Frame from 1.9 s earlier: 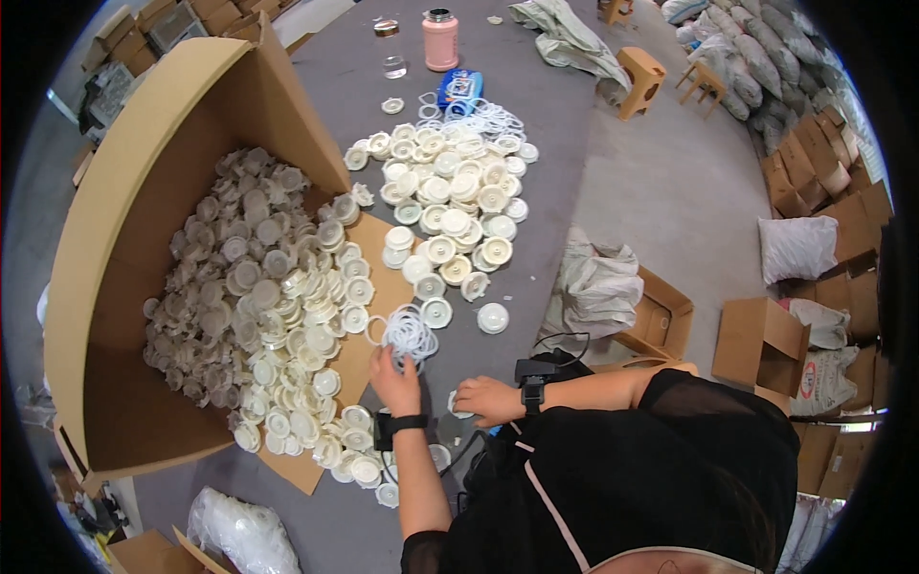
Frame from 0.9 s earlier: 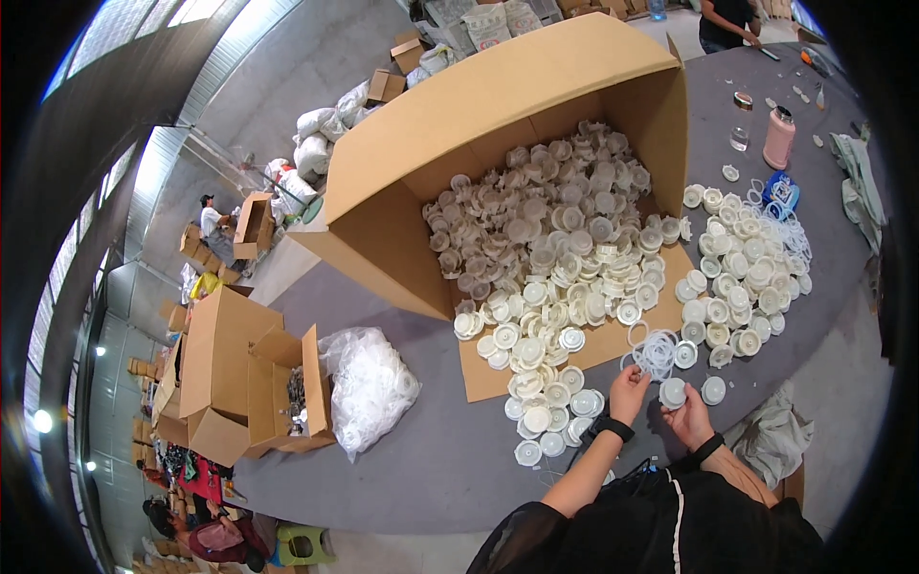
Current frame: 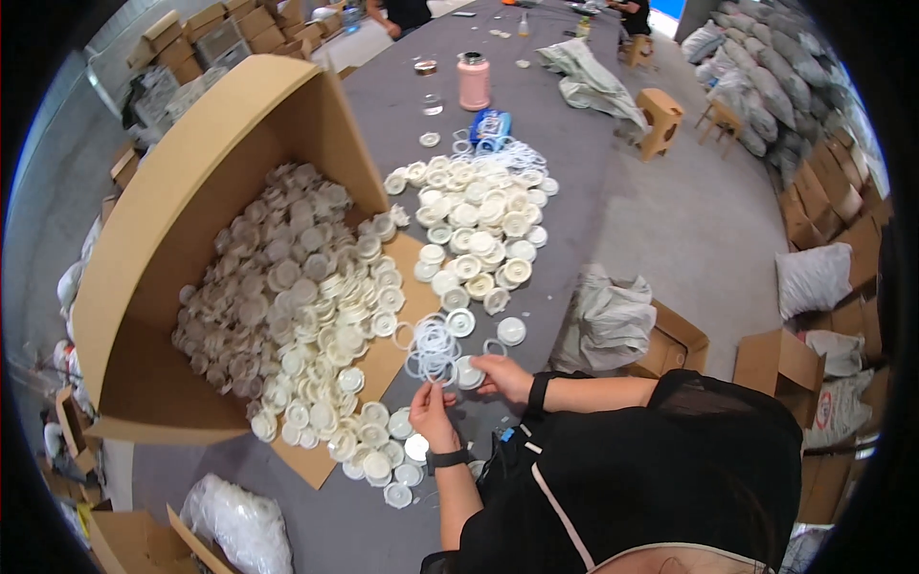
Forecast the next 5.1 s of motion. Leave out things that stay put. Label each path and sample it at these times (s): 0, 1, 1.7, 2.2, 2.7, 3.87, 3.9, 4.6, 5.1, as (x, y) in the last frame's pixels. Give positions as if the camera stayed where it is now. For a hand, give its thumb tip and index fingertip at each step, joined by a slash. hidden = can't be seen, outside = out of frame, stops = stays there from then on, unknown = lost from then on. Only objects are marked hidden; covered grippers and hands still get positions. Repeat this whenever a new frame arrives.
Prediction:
white plastic lid: (468, 373) (456, 369) (450, 382) (461, 410) (479, 430) hidden hidden hidden hidden
white plastic lid: hidden hidden hidden hidden hidden (493, 357) (501, 353) (509, 344) (497, 344)
translucent white sealing ring: (441, 373) (454, 375) (450, 383) (461, 411) (479, 431) hidden hidden hidden hidden
translucent white sealing ring: (494, 349) (494, 349) (494, 349) (494, 349) (494, 349) (494, 349) (494, 349) (478, 360) (489, 359)
left hand: (436, 386)/(434, 380) (464, 395)/(455, 386) (437, 400)/(433, 388) (454, 430)/(443, 402) (451, 420)/(460, 421) (473, 369)/(466, 360) (473, 368)/(468, 360) (479, 377)/(473, 372) (459, 368)/(461, 359)
right hand: (475, 359)/(468, 367) (466, 377)/(456, 371) (474, 378)/(450, 368) (479, 388)/(459, 386) (469, 407)/(466, 412) (502, 349)/(497, 356) (508, 346)/(503, 352) (518, 335)/(511, 342) (510, 337)/(501, 344)

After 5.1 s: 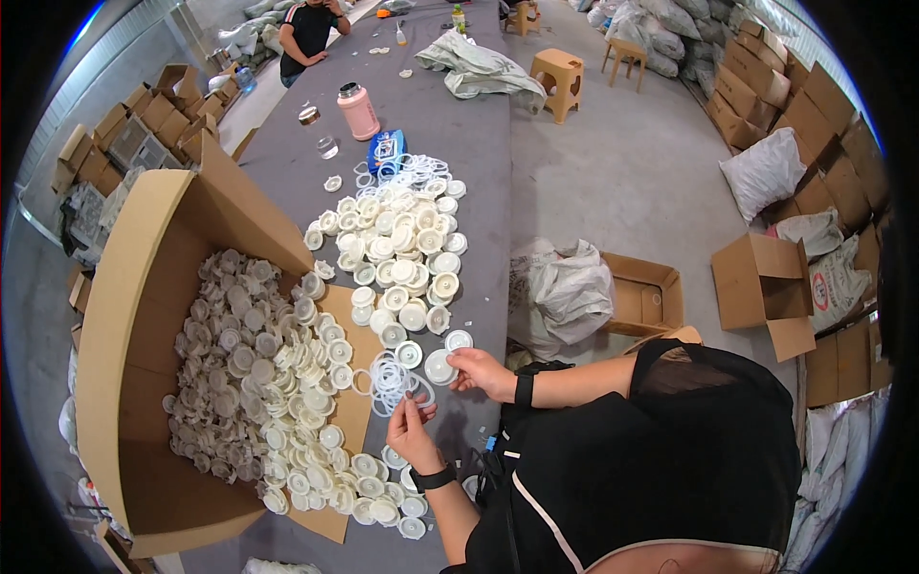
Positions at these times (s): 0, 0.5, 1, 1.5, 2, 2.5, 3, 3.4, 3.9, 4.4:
white plastic lid: (441, 366) (432, 376) (424, 381) (425, 379) (427, 396) (443, 425) (445, 388) hidden hidden hidden
white plastic lid: hidden hidden hidden hidden (393, 455) (393, 455) (393, 455) (393, 455) (428, 431) (440, 412)
translucent white sealing ring: (419, 393) (431, 382) (425, 385) (425, 383) (426, 398) (441, 424) (437, 388) hidden hidden hidden
left hand: (409, 403)/(410, 392) (433, 402)/(428, 392) (434, 402)/(426, 399) (437, 403)/(423, 398) (407, 413)/(419, 402) (409, 415)/(422, 423) (416, 438)/(414, 438) (409, 456)/(401, 457) (414, 461)/(415, 458) (466, 510)/(450, 505)
right hand: (450, 356)/(446, 364) (447, 365)/(438, 372) (441, 382)/(436, 380) (438, 386)/(434, 381) (439, 379)/(434, 393) (434, 401)/(442, 421) (441, 372)/(451, 380) (446, 321)/(443, 325) (432, 428)/(431, 427) (442, 407)/(446, 408)

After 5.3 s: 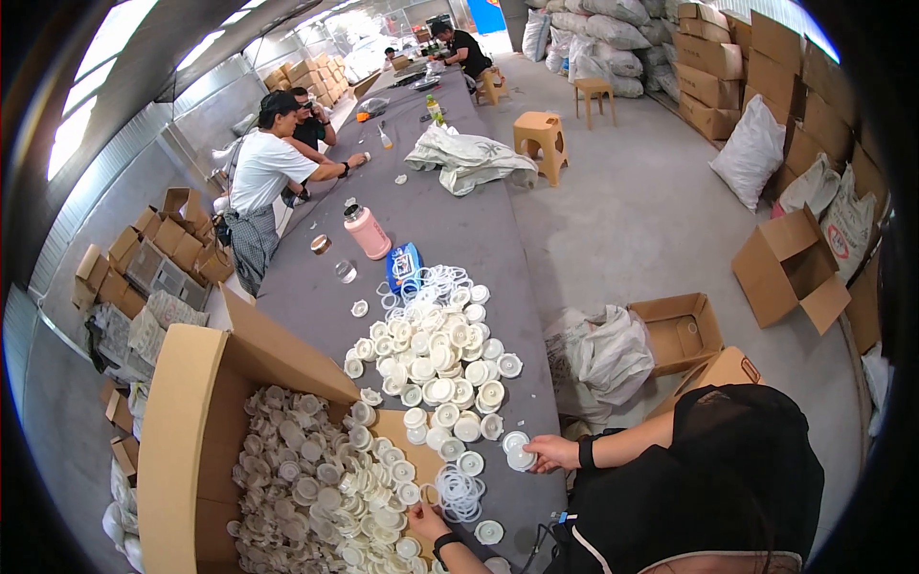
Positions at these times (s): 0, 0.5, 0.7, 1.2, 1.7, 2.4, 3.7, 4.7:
white plastic lid: (521, 456) (503, 488) (500, 496) (507, 491) (491, 490) (480, 501) (481, 509) (505, 521)
translucent white sealing ring: (429, 495) (479, 503) (502, 505) (490, 505) (493, 494) (480, 507) (488, 511) (514, 524)
left hand: (424, 504)/(423, 506) (476, 509)/(471, 506) (504, 510)/(498, 507) (483, 516)/(471, 517) (496, 509)/(490, 506) (476, 519)/(474, 520) (448, 519)/(467, 513) (506, 532)/(473, 511)
right hand: (523, 448)/(524, 454) (504, 475)/(510, 483) (499, 485)/(504, 490) (505, 485)/(510, 490) (499, 486)/(496, 490) (492, 495)/(489, 499) (485, 489)/(485, 508) (492, 503)/(510, 514)

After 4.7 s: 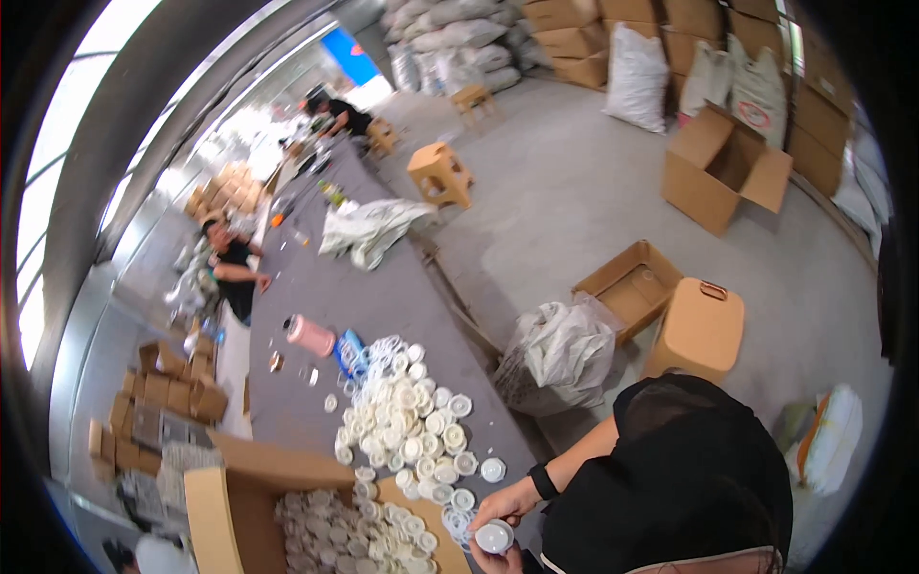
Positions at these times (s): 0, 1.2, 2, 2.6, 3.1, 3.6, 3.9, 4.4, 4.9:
white plastic lid: (494, 537) (451, 474) hidden hidden hidden hidden hidden hidden hidden
white plastic lid: hidden hidden (487, 512) (474, 514) (459, 522) (452, 530) (459, 535) (460, 534) (477, 542)
translucent white sealing ring: (494, 538) (451, 474) hidden hidden hidden hidden hidden hidden hidden
translucent white sealing ring: hidden hidden (462, 531) (470, 525) (466, 526) (459, 532) (467, 537) (469, 535) (486, 543)
left hand: (504, 544)/(471, 535) (504, 567)/(497, 571) (466, 529)/(466, 532) (479, 527)/(472, 527) (482, 533)/(474, 535) (467, 542)/(462, 540) (464, 553)/(465, 544) (462, 553)/(459, 541) (461, 554)/(474, 545)
right hand: (471, 527)/(490, 530) (453, 463)/(454, 466) (491, 503)/(495, 502) (483, 507)/(487, 509) (475, 521)/(472, 520) (469, 522)/(467, 528) (464, 521)/(471, 531) (461, 519)/(468, 529) (465, 529)/(481, 538)

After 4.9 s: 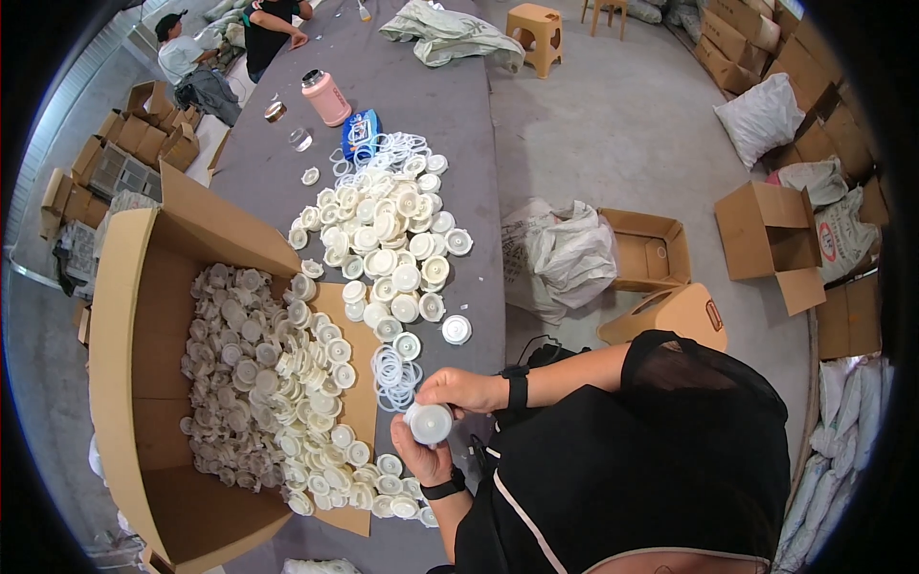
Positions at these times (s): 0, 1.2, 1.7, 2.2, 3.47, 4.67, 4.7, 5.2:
white plastic lid: (429, 422) (448, 334) stops
white plastic lid: hidden (429, 393) (446, 372) (424, 371) (394, 374) (392, 403) (391, 404) (385, 391)
translucent white sealing ring: hidden hidden (389, 380) (408, 387) (410, 414) (390, 408) stops
left hand: (392, 422)/(410, 416) (421, 397)/(421, 390) (401, 389)/(397, 390) (395, 399)/(398, 395) (404, 420)/(404, 423) (387, 424)/(392, 406) (386, 424)/(392, 407) (423, 415)/(395, 393)
right hand: (418, 397)/(428, 416) (434, 370)/(429, 354) (438, 361)/(443, 366) (429, 371)/(431, 372) (401, 382)/(404, 376) (398, 407)/(397, 409) (398, 409)/(397, 410) (393, 394)/(394, 404)

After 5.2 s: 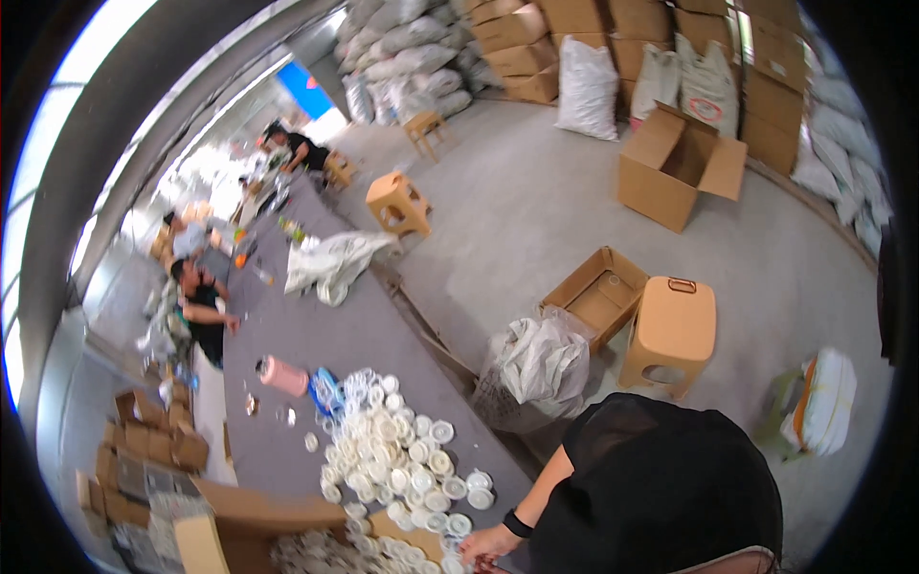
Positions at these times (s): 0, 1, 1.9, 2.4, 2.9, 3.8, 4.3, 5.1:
white plastic lid: (455, 561) (459, 567) (495, 562) (447, 487) hidden hidden hidden hidden
white plastic lid: hidden hidden outside outside (481, 532) (484, 529) (481, 543) (476, 551)
translucent white sealing ring: (467, 570) (460, 568) (495, 563) (447, 487) hidden hidden hidden hidden
translucent white sealing ring: hidden hidden hidden hidden (468, 551) (477, 556) (488, 548) (480, 553)
left hand: (492, 561)/(464, 559) outside/(460, 573) outside/(490, 572) outside (482, 548)/(480, 547) (484, 560)/(483, 560) (494, 553)/(494, 551) (479, 567)/(480, 565)
right hand: (460, 560)/(467, 566) (450, 552)/(449, 561) (471, 554)/(486, 559) (440, 480)/(447, 490) (479, 526)/(486, 526) (484, 527)/(492, 525) (486, 547)/(489, 544) (479, 541)/(481, 544)

